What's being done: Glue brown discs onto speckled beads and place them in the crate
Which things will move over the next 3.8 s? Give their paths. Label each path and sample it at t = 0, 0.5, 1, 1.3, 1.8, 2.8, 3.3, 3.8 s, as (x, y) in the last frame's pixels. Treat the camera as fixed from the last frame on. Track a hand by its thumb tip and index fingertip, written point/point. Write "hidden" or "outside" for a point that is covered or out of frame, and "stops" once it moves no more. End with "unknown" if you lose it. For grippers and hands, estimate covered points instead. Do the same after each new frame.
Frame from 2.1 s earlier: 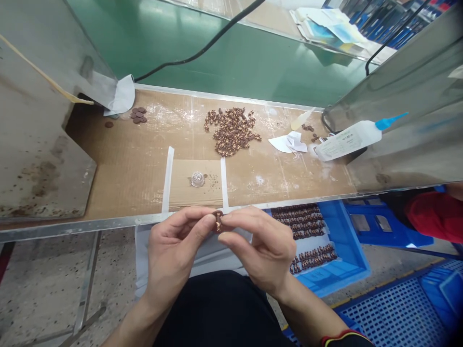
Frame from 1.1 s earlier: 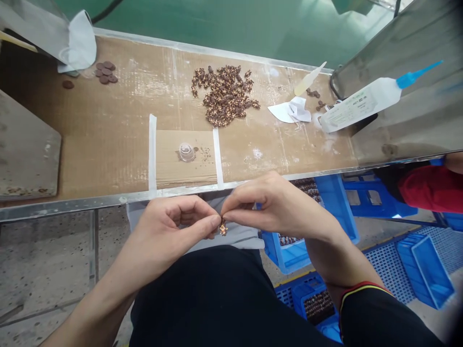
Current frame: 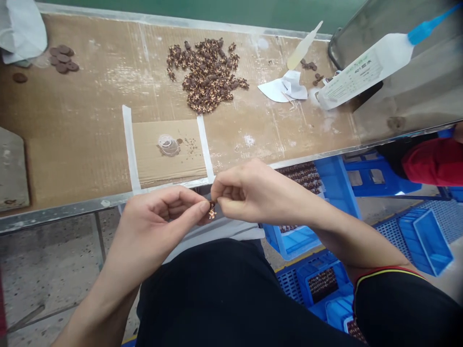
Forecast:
speckled bead with brown disc: (212, 211) (205, 205) (212, 203) (218, 193) (261, 191) hidden hidden hidden
left hand: (214, 203)/(209, 211) (209, 198)/(208, 207) (216, 198)/(214, 206) (222, 193)/(220, 195) (267, 193)/(266, 196) (256, 206)/(247, 207) stops
right hand: (228, 201)/(224, 210) (228, 174)/(251, 195) (219, 186)/(225, 198) (234, 193)/(236, 186) (254, 200)/(259, 192) (319, 188)/(324, 187) (321, 188)/(327, 186) (328, 186)/(328, 185)

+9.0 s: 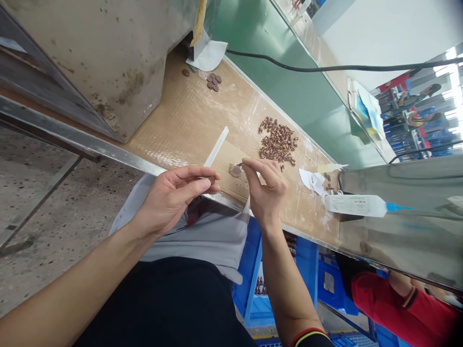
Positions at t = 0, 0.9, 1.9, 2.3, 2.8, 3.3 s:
brown disc: (212, 180) (213, 180) (228, 195) (230, 197) (234, 199) (238, 198)
speckled bead: (239, 165) (251, 172) (240, 191) (240, 193) (240, 197) (243, 197)
left hand: (215, 181)/(217, 174) (215, 180)/(216, 174) (230, 194)/(226, 190) (232, 196)/(226, 191) (237, 198)/(230, 193) (240, 197)/(234, 193)
right hand: (250, 164)/(241, 163) (261, 174)/(253, 171) (245, 194)/(246, 188) (245, 195)/(246, 189) (247, 199)/(250, 198) (249, 203)/(252, 199)

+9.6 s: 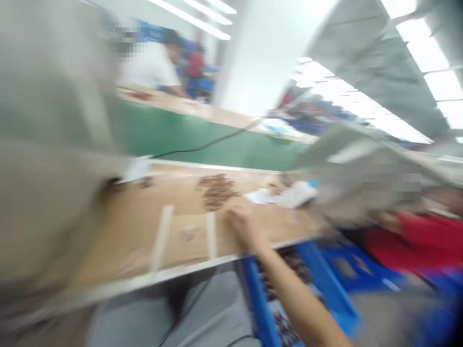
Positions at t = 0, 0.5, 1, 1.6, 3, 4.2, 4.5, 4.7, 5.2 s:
brown disc: hidden hidden hidden (169, 251) (165, 250) (167, 250) (166, 251) (165, 251) (177, 257)
speckled bead: hidden hidden hidden (215, 219) (191, 226) (191, 232) (192, 232) (194, 230) (186, 245)

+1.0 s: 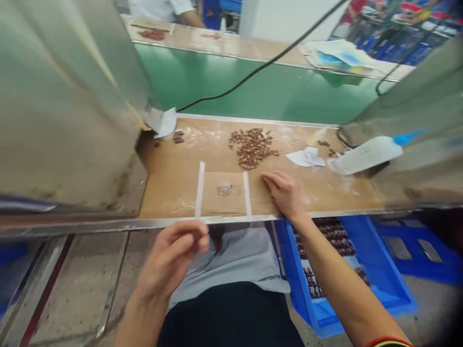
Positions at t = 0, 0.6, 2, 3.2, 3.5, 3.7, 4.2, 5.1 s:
brown disc: hidden (202, 210) (198, 207) (200, 208) (199, 208) (198, 209) (209, 216) (211, 218)
speckled bead: hidden (249, 181) (223, 187) (222, 193) (224, 193) (225, 192) (218, 207) (215, 213)
right hand: (266, 178)/(261, 176) (256, 180)/(251, 178) (230, 184)/(222, 186) (229, 190)/(221, 191) (230, 190)/(223, 192) (233, 191)/(225, 191) (225, 207)/(219, 205) (221, 211)/(216, 208)

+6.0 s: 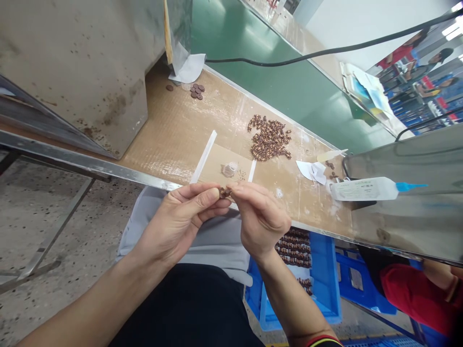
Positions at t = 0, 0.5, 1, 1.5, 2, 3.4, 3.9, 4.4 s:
brown disc: (221, 193) (231, 191) (271, 181) (269, 182) (282, 204) hidden hidden hidden
speckled bead: (227, 192) (235, 191) (254, 196) (272, 201) (287, 205) hidden hidden hidden
left hand: (222, 190)/(219, 187) (231, 190)/(226, 188) (230, 185)/(231, 185) (230, 186)/(229, 184) (263, 224)/(263, 222) unknown
right hand: (235, 194)/(231, 191) (242, 196)/(238, 192) (280, 184)/(273, 180) (277, 186)/(270, 182) (290, 208)/(292, 205) (276, 262)/(270, 258) (271, 262)/(266, 262) (272, 263)/(269, 262)

